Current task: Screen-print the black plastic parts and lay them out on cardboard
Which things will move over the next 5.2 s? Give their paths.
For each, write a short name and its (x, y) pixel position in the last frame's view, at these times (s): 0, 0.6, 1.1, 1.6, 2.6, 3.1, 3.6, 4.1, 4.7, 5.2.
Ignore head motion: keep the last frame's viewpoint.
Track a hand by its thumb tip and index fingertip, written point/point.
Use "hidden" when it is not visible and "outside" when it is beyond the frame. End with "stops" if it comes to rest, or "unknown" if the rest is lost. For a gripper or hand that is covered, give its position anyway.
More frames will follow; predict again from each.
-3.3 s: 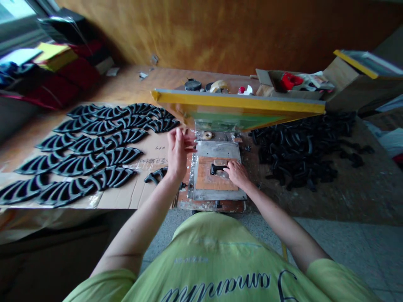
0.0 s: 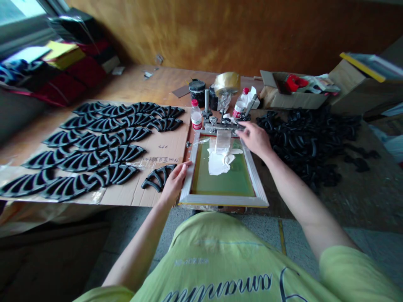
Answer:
hinged screen-printing frame: hidden (235, 117) (235, 117) (235, 117) (235, 117) (239, 125) (228, 162) (220, 170) (221, 170) (232, 143)
ink squeegee: (223, 141) (223, 141) (223, 141) (223, 141) (223, 141) (223, 141) (223, 141) (221, 165) (223, 165) (225, 118)
bunch of nested black plastic parts: (166, 174) (166, 174) (166, 174) (166, 174) (167, 137) stops
black plastic handle part: (151, 181) (151, 181) (151, 181) (151, 181) (155, 137) stops
black plastic handle part: hidden (219, 166) (145, 189) (144, 192) (147, 141) stops
black plastic handle part: hidden hidden (278, 166) (277, 170) (219, 170) (217, 170) hidden hidden hidden (222, 171)
right hand: (237, 134)/(239, 126) (227, 167)/(228, 169) (278, 165)/(275, 161) (276, 161)/(272, 156) (224, 170)/(216, 167) (214, 181)/(211, 167) (255, 146)/(254, 140) (224, 168)/(221, 168) (219, 170)/(217, 167) (242, 150)/(245, 153)

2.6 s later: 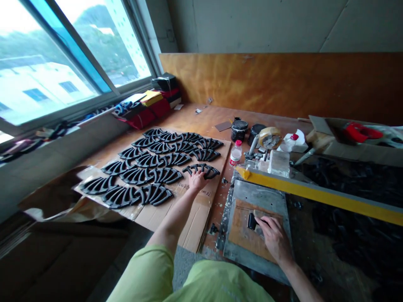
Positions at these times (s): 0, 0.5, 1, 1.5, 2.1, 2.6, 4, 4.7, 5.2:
hinged screen-printing frame: (296, 185) (301, 188) (294, 245) (261, 227) (260, 226) (284, 201) (267, 162) (282, 175) (258, 222)
ink squeegee: (280, 163) (280, 163) (280, 163) (263, 221) (264, 223) (266, 198) stops
black plastic handle part: (196, 169) (198, 172) (200, 176) stops
black plastic handle part: (188, 170) (190, 173) (194, 178) stops
black plastic handle part: (255, 221) (252, 221) hidden hidden hidden (262, 227) (205, 211) (209, 221) (209, 221)
black plastic handle part: hidden hidden hidden hidden hidden hidden (349, 262) (259, 224) hidden
left hand: (209, 181)/(205, 175) (216, 167)/(214, 167) (233, 203)/(236, 204) (229, 220)/(226, 208) (230, 220)/(226, 208) (231, 176)/(240, 181) (206, 197)/(200, 202) (233, 166)/(242, 180) (230, 226)/(228, 216)
right hand: (263, 226)/(253, 218) (249, 237)/(247, 216) (314, 211)/(311, 201) (265, 225)/(261, 224) (259, 228)/(256, 221) (291, 208)/(294, 212) (344, 248)/(350, 251) (267, 232)/(257, 224) (303, 216)/(299, 211)

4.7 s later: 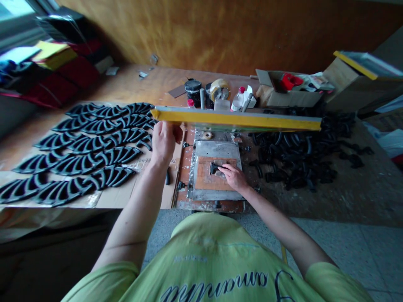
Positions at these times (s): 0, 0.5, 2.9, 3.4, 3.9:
hinged screen-printing frame: (230, 124) (219, 169) (234, 115) (234, 115) (220, 168)
black plastic handle part: (217, 169) hidden hidden hidden (156, 174)
black plastic handle part: hidden hidden (255, 164) (218, 167) hidden
left hand: (167, 111)/(184, 127) (189, 175)/(190, 170) unknown
right hand: (224, 172)/(217, 170) (246, 152)/(245, 150) (257, 167)/(258, 162) (221, 170)/(214, 168) (245, 156)/(242, 156)

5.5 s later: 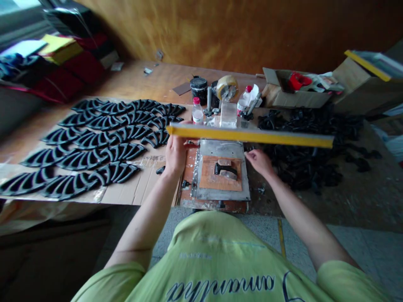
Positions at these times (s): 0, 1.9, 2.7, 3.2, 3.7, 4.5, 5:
hinged screen-printing frame: (239, 136) (225, 167) (221, 167) (222, 168) (237, 113) stops
ink squeegee: (229, 115) (229, 115) (226, 167) (225, 145) hidden hidden hidden
black plastic handle part: hidden hidden hidden hidden hidden (280, 174) (225, 168)
left hand: (173, 123)/(190, 125) (190, 164)/(195, 163) (198, 175)/(196, 171) (196, 173)/(193, 163) (181, 120)/(190, 118) unknown
right hand: (239, 159)/(243, 162) (251, 158)/(244, 161) (227, 170)/(224, 171) (227, 147)/(225, 131) (230, 168)/(233, 168) (285, 172)/(282, 174) (231, 168)/(225, 165)

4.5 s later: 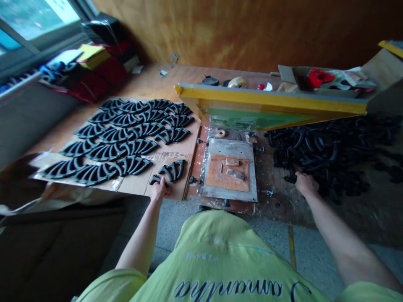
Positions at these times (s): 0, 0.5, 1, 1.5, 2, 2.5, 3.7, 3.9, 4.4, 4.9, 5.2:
hinged screen-printing frame: (252, 111) (252, 111) (234, 164) (229, 166) (229, 167) (233, 166) (251, 113) stops
ink squeegee: hidden hidden (233, 134) (230, 162) (228, 173) (233, 136) stops
black plastic handle part: (180, 168) (180, 168) (180, 168) (180, 168) (180, 168) (180, 168) (180, 168) (180, 168) (181, 166) (187, 158) (178, 149)
black plastic handle part: (174, 169) (174, 169) (174, 169) (174, 169) (174, 169) (174, 169) (174, 169) (174, 169) (174, 167) (180, 156) (171, 148)
black plastic handle part: (167, 172) (167, 172) (167, 172) (167, 172) (167, 172) (167, 172) (167, 172) (167, 172) (165, 167) (171, 153) (164, 147)
black plastic handle part: hidden hidden (160, 175) (160, 175) (160, 175) (160, 175) (160, 175) (160, 175) (160, 172) (165, 154) (158, 148)
black plastic handle part: (292, 178) (232, 168) hidden hidden hidden hidden (152, 187) (156, 182) (154, 179) (160, 158) (152, 152)
black plastic handle part: hidden hidden hidden hidden hidden hidden (286, 177) (286, 178) (274, 169) (256, 165) (240, 162)
right hand: (298, 176)/(294, 178) (238, 167)/(232, 165) (258, 160)/(251, 155) (231, 166)/(228, 166) (232, 174)/(225, 173) (254, 131)/(257, 121) (292, 177)/(284, 176) (292, 180)/(284, 178) (270, 172)/(273, 171) unknown

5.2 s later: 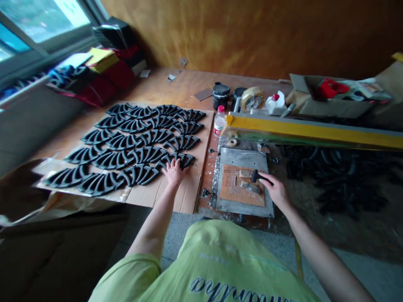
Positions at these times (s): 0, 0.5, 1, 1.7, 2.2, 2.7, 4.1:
hinged screen-printing frame: (283, 134) (283, 134) (253, 181) (240, 177) (241, 178) (259, 152) (239, 123)
ink squeegee: (253, 151) (253, 151) (253, 151) (252, 189) (255, 186) (268, 136) hidden
black plastic handle part: (261, 178) (245, 181) hidden hidden hidden (260, 190) (185, 182)
left hand: (187, 168)/(180, 160) (208, 145)/(207, 139) (220, 168)/(219, 163) (219, 181)/(215, 173) (221, 182)/(216, 173) (214, 142)/(223, 144) (191, 183)/(186, 187)
right hand: (261, 179)/(258, 174) (243, 182)/(238, 174) (278, 174)/(271, 173) (251, 186)/(248, 188) (248, 186)/(244, 183) unknown

